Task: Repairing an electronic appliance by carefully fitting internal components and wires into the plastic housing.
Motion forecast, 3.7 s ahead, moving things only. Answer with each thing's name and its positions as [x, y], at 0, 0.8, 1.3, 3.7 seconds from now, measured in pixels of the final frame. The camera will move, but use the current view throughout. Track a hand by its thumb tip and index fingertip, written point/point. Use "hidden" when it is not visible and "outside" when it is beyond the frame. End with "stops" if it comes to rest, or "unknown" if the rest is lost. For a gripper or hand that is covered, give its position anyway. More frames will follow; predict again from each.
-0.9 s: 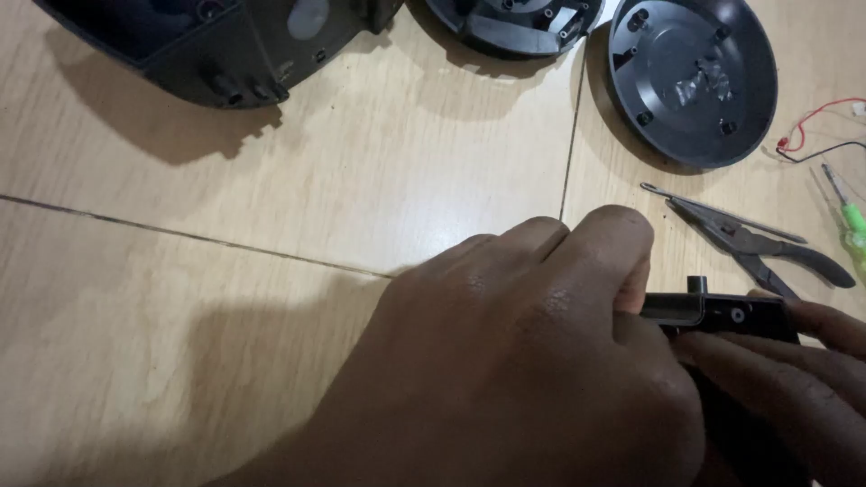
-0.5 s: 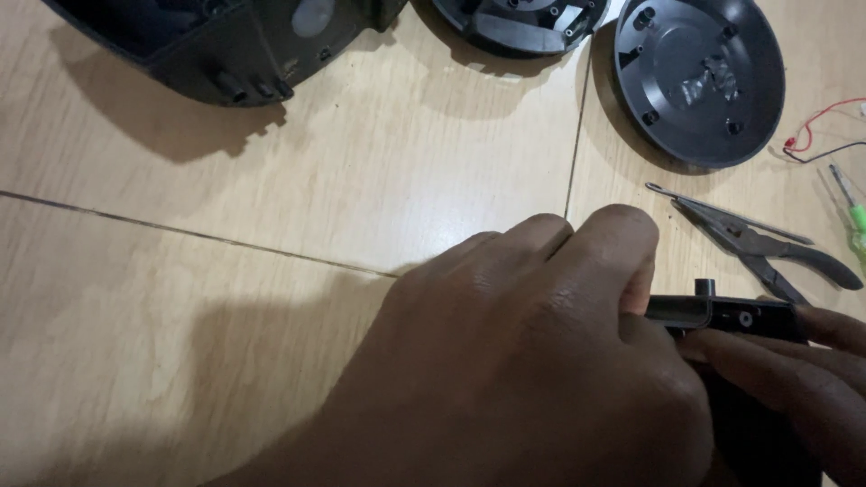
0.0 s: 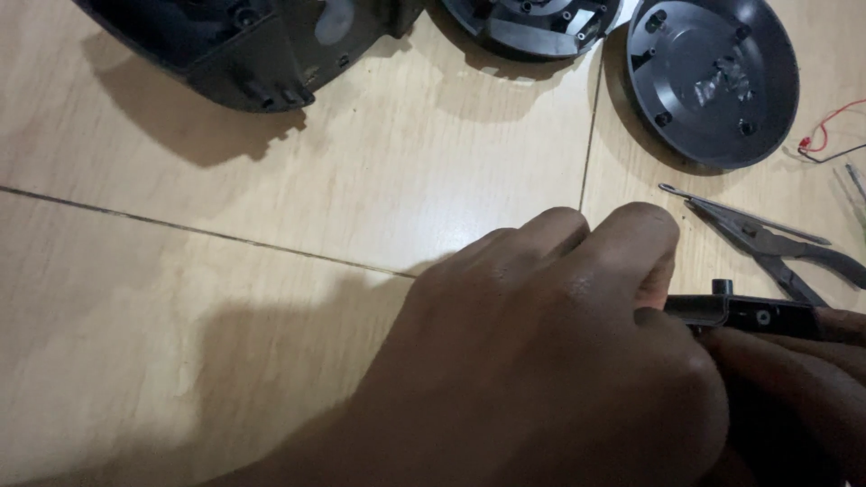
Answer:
black plastic housing panel: [741, 322] [728, 317] [722, 306] [740, 300]
left hand: [615, 356]/[634, 329] [594, 337]/[594, 345] [593, 308]/[600, 318] [600, 316]/[610, 319]
right hand: [710, 427]/[693, 341] [708, 363]/[695, 355] [696, 345]/[696, 312] [702, 400]/[713, 328]

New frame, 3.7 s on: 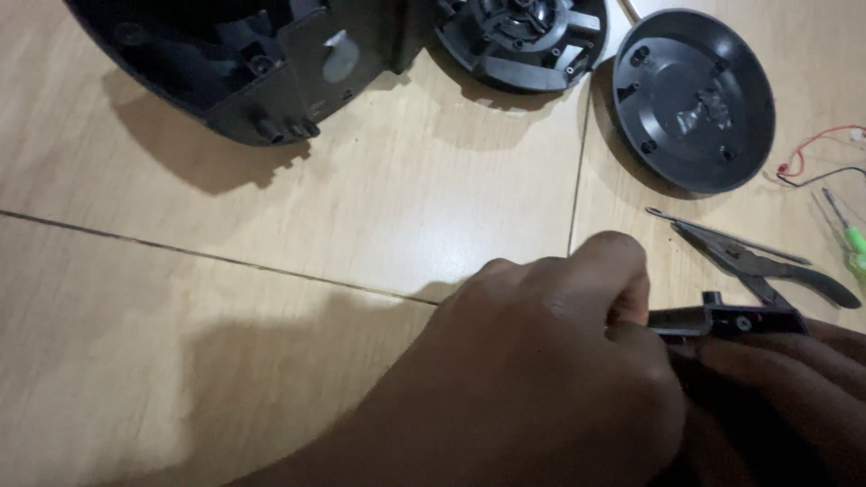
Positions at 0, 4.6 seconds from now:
black plastic housing panel: [724, 329] [715, 300]
left hand: [591, 348]/[601, 351] [593, 327]/[592, 326]
right hand: [694, 424]/[702, 352] [670, 374]/[696, 340]

